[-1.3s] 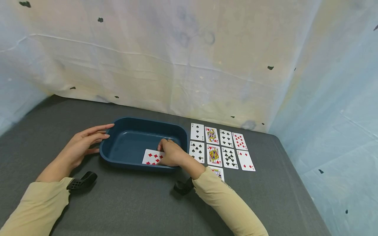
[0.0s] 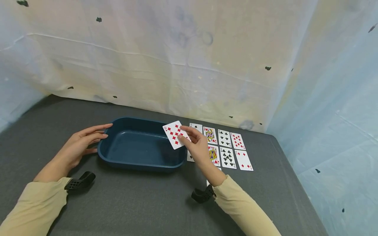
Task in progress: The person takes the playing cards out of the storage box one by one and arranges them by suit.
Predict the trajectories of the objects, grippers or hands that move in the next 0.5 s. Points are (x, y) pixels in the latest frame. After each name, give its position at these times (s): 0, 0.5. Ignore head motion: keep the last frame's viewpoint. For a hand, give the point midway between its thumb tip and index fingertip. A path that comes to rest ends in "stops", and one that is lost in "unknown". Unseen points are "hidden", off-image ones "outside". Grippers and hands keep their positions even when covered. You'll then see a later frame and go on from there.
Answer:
eight of diamonds playing card: (177, 135) (206, 141)
right hand: (177, 132) (206, 139)

